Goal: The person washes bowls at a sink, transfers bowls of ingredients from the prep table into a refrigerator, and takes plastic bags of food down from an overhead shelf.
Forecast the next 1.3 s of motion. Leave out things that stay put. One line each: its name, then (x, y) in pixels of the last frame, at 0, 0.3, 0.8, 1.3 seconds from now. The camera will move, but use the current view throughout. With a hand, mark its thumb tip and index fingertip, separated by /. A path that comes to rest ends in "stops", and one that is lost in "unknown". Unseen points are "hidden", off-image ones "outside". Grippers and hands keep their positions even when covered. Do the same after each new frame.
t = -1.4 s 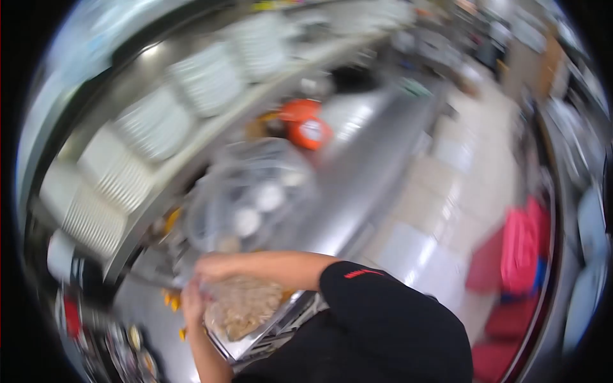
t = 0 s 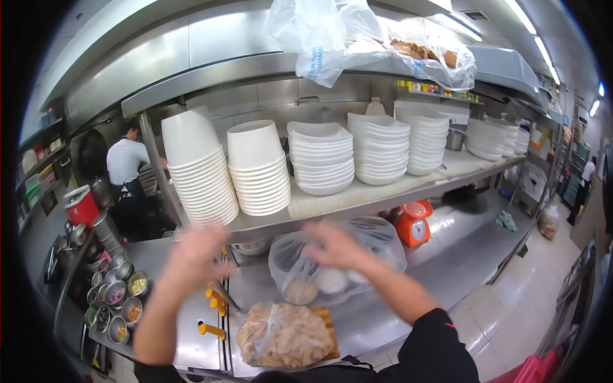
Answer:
translucent white plastic bag with pale poultry: (321, 34) (326, 34) (330, 26) (296, 66)
plastic bag of browned roast meat: (429, 55) (429, 55) (429, 55) (434, 40)
left hand: (230, 272)/(227, 232) (301, 88)/(294, 22) outside/(302, 1) outside
right hand: (308, 252)/(306, 228) (353, 64)/(374, 20) (437, 82)/(450, 58) (458, 23)/(454, 28)

